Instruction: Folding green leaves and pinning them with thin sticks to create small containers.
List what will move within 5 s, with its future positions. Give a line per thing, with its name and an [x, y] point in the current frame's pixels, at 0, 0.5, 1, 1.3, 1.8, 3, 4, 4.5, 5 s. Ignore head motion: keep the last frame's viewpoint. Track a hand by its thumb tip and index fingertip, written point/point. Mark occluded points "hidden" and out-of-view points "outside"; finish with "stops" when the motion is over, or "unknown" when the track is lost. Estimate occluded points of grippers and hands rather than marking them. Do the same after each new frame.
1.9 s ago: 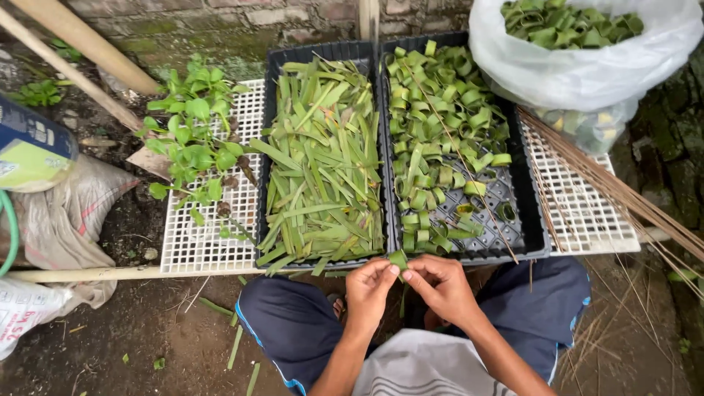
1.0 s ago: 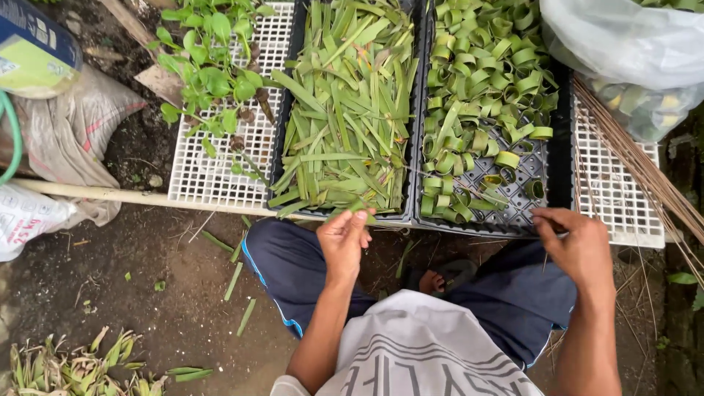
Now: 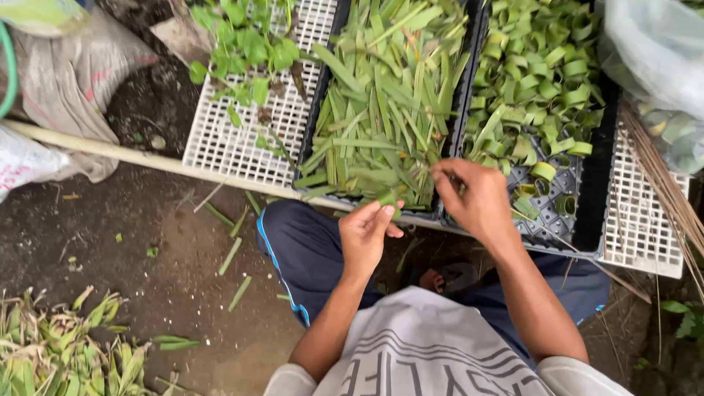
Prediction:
rolled green leaf strip: [387, 200] [423, 210] [442, 217] [454, 220] [449, 225] [471, 209] [464, 208] [472, 209] [472, 211]
thin brown stick: [544, 231] [566, 268] [560, 283] [565, 302] [559, 309] [586, 311] stops
left hand: [391, 210]/[391, 197] [424, 223]/[427, 208] [440, 230]/[442, 218] [446, 231]/[450, 219] [440, 234]/[438, 222] [465, 220]/[465, 208] [461, 218]/[462, 208] [458, 217]/[461, 208] [452, 217]/[457, 208]
right hand: [437, 176]/[428, 169] [449, 224]/[444, 223] [457, 226]/[455, 222] [463, 225]/[461, 221] [458, 231]/[457, 223] [483, 217]/[479, 209] [484, 226]/[485, 214] [477, 228]/[479, 223] [479, 230]/[485, 210]

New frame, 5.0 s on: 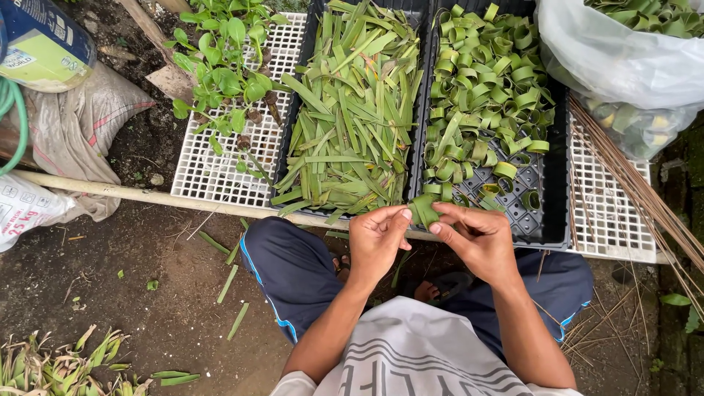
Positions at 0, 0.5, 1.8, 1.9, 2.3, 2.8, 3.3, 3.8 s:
rolled green leaf strip: [424, 210] [420, 212] [424, 215] [426, 218] [409, 211] [413, 217] [419, 216] [424, 229]
thin brown stick: [524, 293] [515, 291] [525, 298] [527, 301] [529, 285] [567, 286] [556, 280] [539, 284]
left hand: [408, 218]/[412, 209] [407, 215]/[412, 207] [424, 230]/[425, 217] [426, 233]/[428, 218] [410, 221]/[413, 210] [410, 226]/[411, 212] [416, 227]/[420, 224] [419, 236]/[426, 227]
right hand: [432, 227]/[433, 208] [426, 229]/[428, 212] [432, 225]/[432, 229] [431, 228]/[432, 235] [448, 222]/[433, 218] [433, 229]/[428, 227] [432, 231]/[432, 228] [433, 238]/[432, 240]

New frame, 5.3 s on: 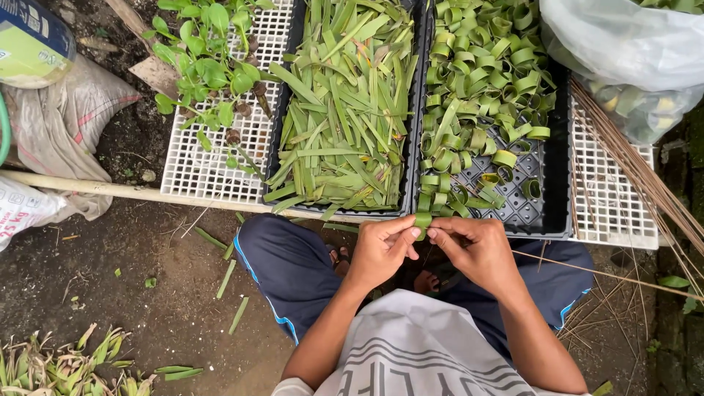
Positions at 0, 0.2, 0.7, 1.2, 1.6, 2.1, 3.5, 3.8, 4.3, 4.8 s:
rolled green leaf strip: [422, 223] [422, 227] [424, 232] [425, 243] [424, 239] [421, 235] [416, 210] hidden hidden hidden
thin brown stick: [563, 264] [544, 256] [539, 254] [538, 251] [541, 257] [543, 260] [513, 320] [527, 328] [535, 325] [534, 324]
left hand: [413, 233]/[418, 217] [414, 235]/[421, 219] [417, 241]/[422, 230] [416, 250]/[423, 245] [417, 245]/[423, 237] [417, 250]/[420, 238] [413, 217]/[415, 211] [356, 150]/[366, 130] [340, 170]/[344, 161] [352, 161]/[363, 157]
right hand: [436, 231]/[429, 227] [435, 233]/[426, 231] [434, 235]/[427, 236] [434, 243]/[425, 243] [435, 240]/[430, 237] [431, 240]/[431, 243] [457, 261]/[449, 252] [462, 264]/[453, 255] [449, 264]/[439, 257] [445, 264]/[435, 258]

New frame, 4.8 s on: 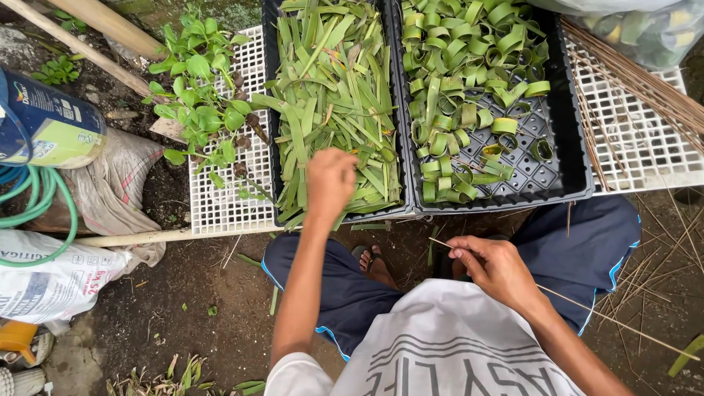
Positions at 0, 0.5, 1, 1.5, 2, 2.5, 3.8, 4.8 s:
thin brown stick: [563, 298] [573, 304] [572, 296] [579, 273] [571, 283] [545, 260] [528, 112] [514, 118]
dark green leaf strip: hidden hidden hidden hidden hidden hidden [391, 150] [343, 138]
left hand: [347, 170]/[356, 163] [340, 131]/[339, 135] [322, 123]/[314, 107] [348, 139]/[330, 100] [352, 136]/[338, 95] [334, 138]/[337, 115] [385, 145]/[384, 137] [360, 195]/[359, 185]
right hand: [458, 252]/[447, 248] [463, 254]/[451, 250] [468, 251]/[456, 246] [476, 239]/[464, 235] [467, 245]/[456, 238] [457, 210]/[445, 204] [400, 174]/[405, 167] [409, 170]/[396, 154]

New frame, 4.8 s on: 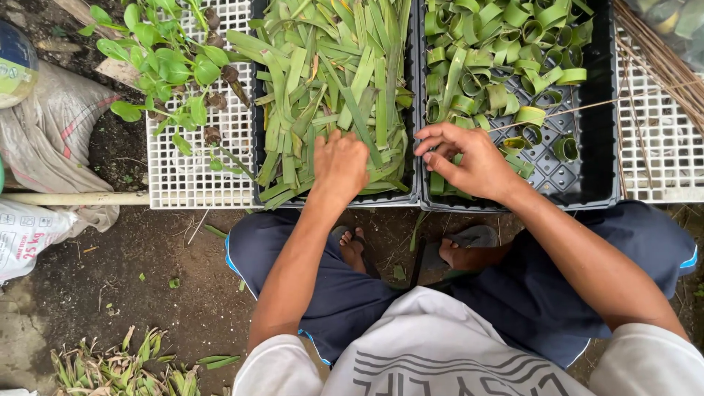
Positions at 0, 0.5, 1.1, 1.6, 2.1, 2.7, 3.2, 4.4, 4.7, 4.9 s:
thin brown stick: [572, 110] [573, 105] [582, 110] [613, 109] [609, 91] [511, 149] [489, 51] stops
green leaf strip: hidden hidden hidden hidden hidden hidden hidden [354, 115] [365, 121] [412, 117]
handful of flat leaf strips: hidden hidden [335, 122] [326, 111] [298, 88] [304, 73] [301, 75] hidden hidden hidden
left hand: [361, 178]/[360, 166] [374, 142]/[379, 139] [346, 149]/[356, 113] [330, 131]/[326, 96] [292, 106]/[294, 79] [295, 75]/[261, 54] [314, 98]/[322, 113] [355, 120]/[349, 113] [353, 123]/[351, 114] [317, 94]/[318, 87]
right hand: [430, 159]/[418, 138] [430, 156]/[418, 146] [447, 144]/[435, 136] [533, 116]/[513, 115] [446, 157]/[463, 141] [404, 252]/[435, 234] [437, 198]/[444, 169] [381, 160]/[378, 127] [378, 148]/[376, 141] [398, 112]/[400, 113]

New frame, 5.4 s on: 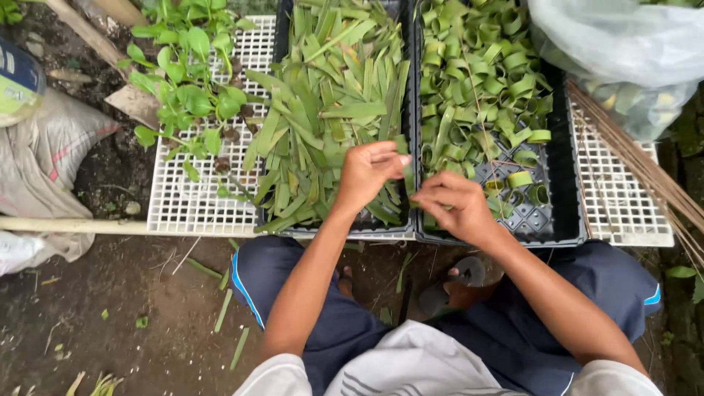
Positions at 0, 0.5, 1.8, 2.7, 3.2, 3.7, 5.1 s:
thin brown stick: [476, 99] [476, 99] [476, 99] [476, 99] [476, 99] [482, 120] hidden
green leaf strip: [407, 171] [433, 190] [443, 199] [438, 194] [423, 175] [407, 161] [393, 157]
left hand: [404, 160]/[392, 144] [427, 180]/[438, 170] [435, 190]/[447, 183] [435, 192]/[438, 190] [429, 184]/[429, 179] [414, 168]/[414, 165] [396, 163]/[396, 154]
right hand: [416, 200]/[412, 199] [435, 198]/[443, 175] [447, 205]/[467, 196] [437, 201]/[464, 198] [495, 167]/[506, 159] [491, 187]/[496, 179] [639, 182]/[615, 172]

